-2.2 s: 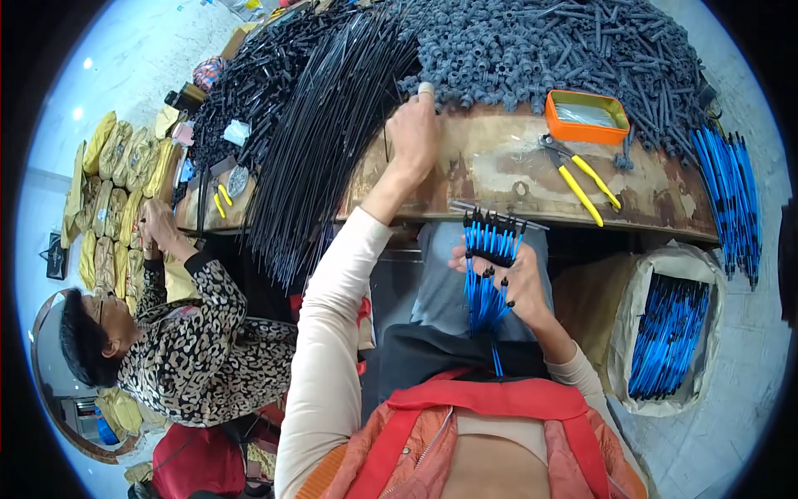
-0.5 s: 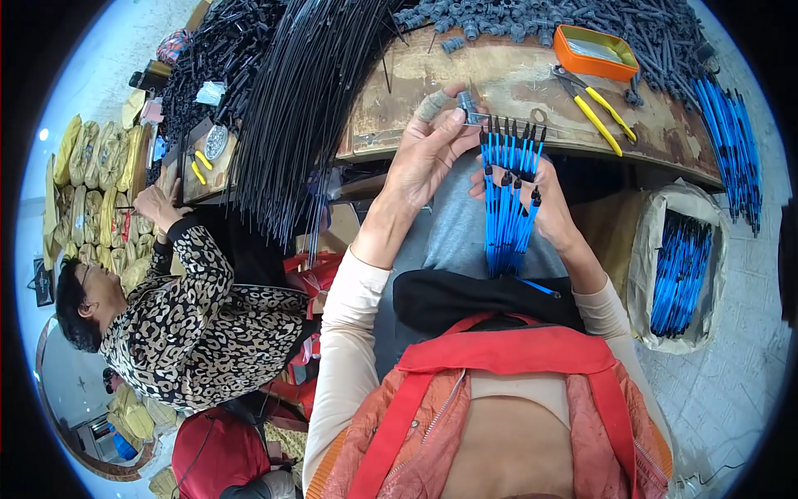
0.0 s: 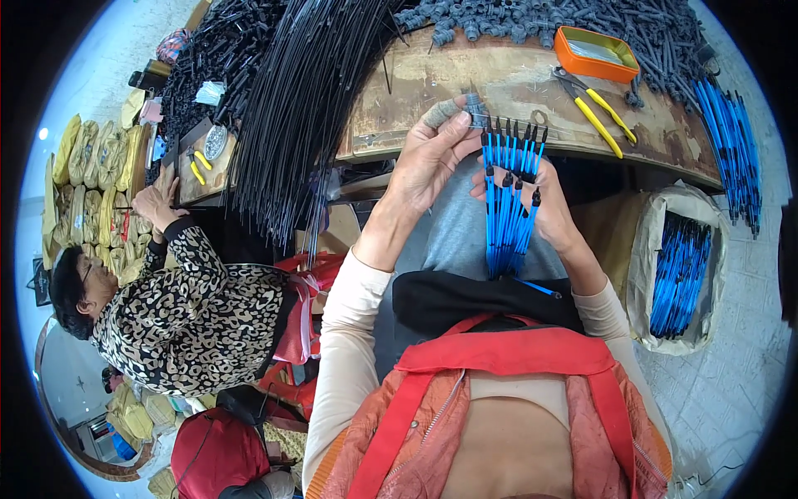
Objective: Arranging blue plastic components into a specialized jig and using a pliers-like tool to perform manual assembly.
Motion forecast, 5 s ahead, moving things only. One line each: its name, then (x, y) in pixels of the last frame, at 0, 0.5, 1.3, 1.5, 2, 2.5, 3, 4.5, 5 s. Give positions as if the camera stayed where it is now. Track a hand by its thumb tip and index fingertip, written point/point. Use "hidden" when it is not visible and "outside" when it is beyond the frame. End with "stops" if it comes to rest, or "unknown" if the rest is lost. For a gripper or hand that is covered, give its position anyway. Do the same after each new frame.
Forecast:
bundle of blue umbrella ribs on a wire: (509, 197) (505, 197) (502, 197) (499, 202) (498, 222) (506, 235) (507, 241) (517, 273) (523, 280)
short grey notched hub: (474, 110) (468, 113) (464, 113) (462, 120) (465, 135) (476, 147) (477, 150) (477, 186) (488, 216)
left hand: (460, 116)/(466, 100) (457, 123)/(463, 106) (471, 133)/(456, 105) (467, 138)/(454, 109) (467, 157)/(454, 127) (475, 174)/(463, 139) (479, 179)/(466, 140) (471, 205)/(485, 173) (483, 229)/(499, 196)
right hand: (502, 175)/(482, 160) (492, 171)/(478, 161) (483, 172)/(473, 163) (496, 183)/(499, 156) (504, 191)/(497, 166) (508, 202)/(499, 187) (508, 207)/(499, 192) (521, 240)/(506, 231) (521, 260)/(505, 245)

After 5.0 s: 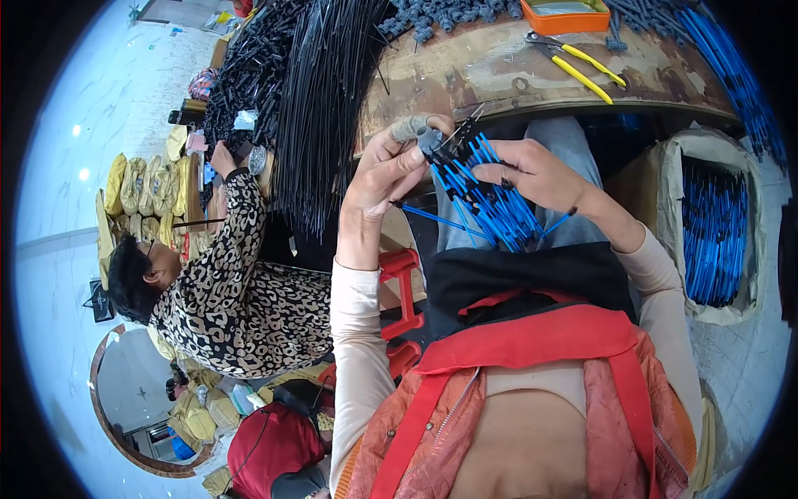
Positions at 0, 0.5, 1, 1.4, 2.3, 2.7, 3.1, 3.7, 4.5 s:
bundle of blue umbrella ribs on a wire: (484, 191) (495, 196) (482, 205) (476, 202) (483, 212) (485, 216) (475, 220) (456, 261) (431, 292)
short grey notched hub: (431, 141) (455, 128) (431, 147) (426, 145) (442, 146) (436, 145) (428, 147) (402, 211) (380, 268)
left hand: (424, 149)/(443, 126) (444, 146)/(441, 128) (446, 165)/(441, 154) (439, 156)/(434, 148) (446, 157)/(463, 149) (451, 151)/(448, 143) (430, 160)/(456, 141) (419, 217)/(417, 206) (412, 274)/(398, 251)
right hand: (474, 172)/(468, 167) (491, 170)/(490, 175) (473, 185)/(475, 186) (464, 181)/(468, 185) (473, 189)/(479, 198) (468, 187)/(477, 195) (487, 192)/(481, 189) (452, 241)/(453, 234) (430, 269)/(423, 262)

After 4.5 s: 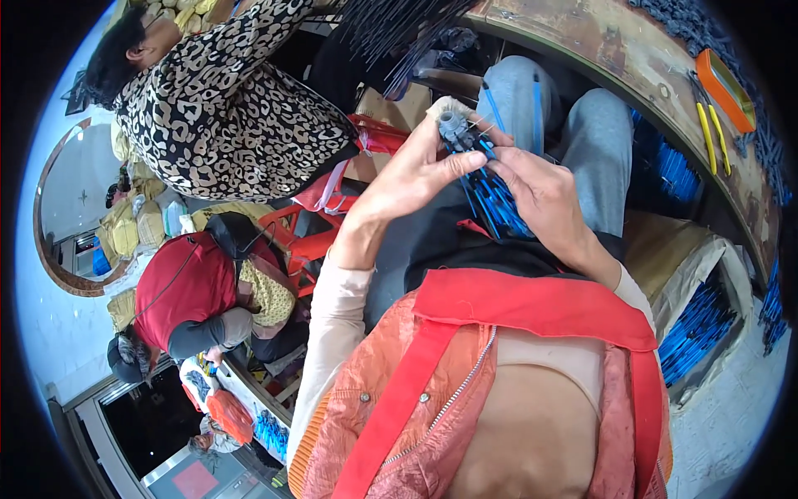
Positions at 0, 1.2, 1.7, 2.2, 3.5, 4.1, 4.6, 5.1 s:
bundle of blue umbrella ribs on a wire: (489, 190) (476, 232) (509, 218) (569, 208) (530, 211) (542, 214) stops
short grey notched hub: (453, 126) (417, 189) (437, 134) (572, 146) (549, 163) (564, 164) (562, 164) (564, 174)
yellow-handled pliers: (708, 121) (708, 121) (708, 121) (698, 113) (615, 200) (616, 228) (608, 232) (616, 235)
left hand: (492, 156)/(483, 123) (460, 199)/(448, 187) (492, 160)/(486, 149) (593, 177)/(586, 166) (562, 190)/(567, 174) (591, 213)/(603, 175) (583, 207)/(602, 177) (579, 228)/(580, 198)
right hand: (499, 165)/(496, 153) (486, 198)/(479, 184) (558, 193)/(555, 171) (693, 126)/(714, 119) (623, 243)/(621, 193) (612, 262)/(607, 224) (605, 278)/(603, 245) (639, 230)/(615, 247)

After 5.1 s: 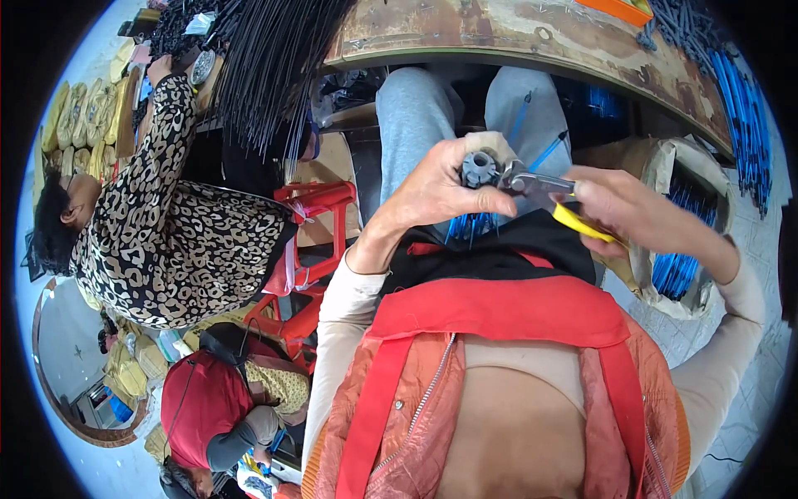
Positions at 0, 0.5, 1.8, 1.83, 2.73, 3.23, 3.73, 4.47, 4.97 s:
bundle of blue umbrella ribs on a wire: (474, 221) (478, 214) (469, 216) (470, 218) (459, 129) (415, 28) (442, 49) (414, 74) (419, 82)
short grey notched hub: (479, 167) (474, 155) (461, 152) (465, 154) (441, 75) outside (421, 12) (384, 32) (395, 35)
yellow-handled pliers: (559, 200) (558, 179) (548, 175) (551, 180) (518, 63) outside outside (479, 39) (487, 26)
left hand: (515, 214)/(505, 182) (522, 179)/(509, 161) (509, 204)/(505, 149) (508, 210)/(507, 154) (496, 106)/(485, 77) (445, 3)/outside (467, 26)/(463, 11) (447, 46)/(438, 27) (454, 53)/(438, 46)
right hand: (578, 187)/(563, 211) (570, 185)/(581, 190) (570, 197)/(545, 147) (576, 218)/(550, 168) (555, 102)/(535, 61) outside (533, 12)/outside (493, 63)/(519, 87) (499, 44)/(545, 79)

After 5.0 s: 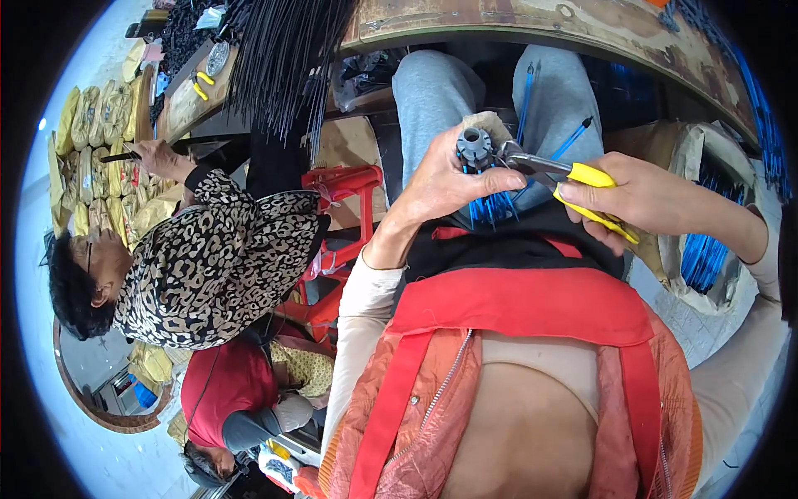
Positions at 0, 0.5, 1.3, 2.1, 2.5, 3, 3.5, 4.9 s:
bundle of blue umbrella ribs on a wire: (491, 205) (484, 182) (536, 149) (511, 251) (508, 263) (511, 255) (511, 252) (543, 194)
short grey notched hub: (474, 143) (448, 118) hidden hidden hidden hidden hidden hidden
yellow-handled pliers: (561, 181) (533, 133) (668, 58) stops
left hand: (526, 187)/(510, 161) (495, 137)/(483, 118) (393, 77)/(422, 85) (494, 251)/(496, 231) (497, 256)/(498, 245) (499, 261)/(505, 257) (501, 246)/(502, 238) (526, 198)/(538, 169)
right hand: (565, 197)/(590, 221) (558, 163)/(554, 153) (542, 190)/(542, 104) (527, 265)/(518, 231) (533, 269)/(522, 247) (533, 243)/(531, 215) (529, 259)/(520, 232) (562, 206)/(550, 172)

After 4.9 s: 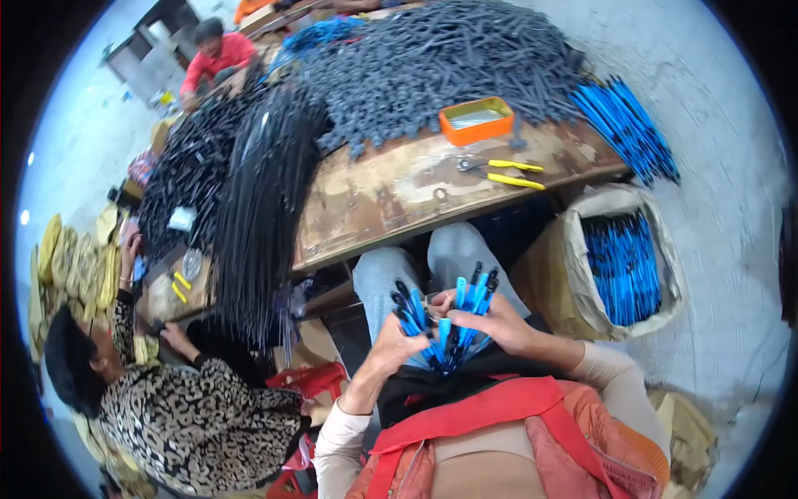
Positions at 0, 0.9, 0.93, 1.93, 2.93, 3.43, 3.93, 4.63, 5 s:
bundle of blue umbrella ribs on a wire: (444, 327) (449, 306) (450, 307) (453, 353) (457, 358) (458, 362) (453, 364) (451, 382) (454, 390)
long grey notched runner: hidden (527, 115) (527, 115) (432, 317) (443, 337) (446, 350) (440, 352) (450, 373) (456, 382)
left hand: (436, 336)/(439, 313) (432, 312)/(436, 303) (433, 311)/(438, 300) (445, 371)/(441, 354) (450, 375)/(443, 350) (449, 374)/(441, 350) (446, 373)/(434, 353) (395, 421)/(416, 357) (423, 387)/(440, 373)
right hand: (453, 325)/(441, 309) (533, 118)/(536, 109) (533, 116)/(535, 109) (436, 304)/(435, 302) (441, 331)/(440, 329) (448, 342)/(447, 338) (441, 345)/(437, 343) (457, 388)/(448, 361) (463, 398)/(453, 373)

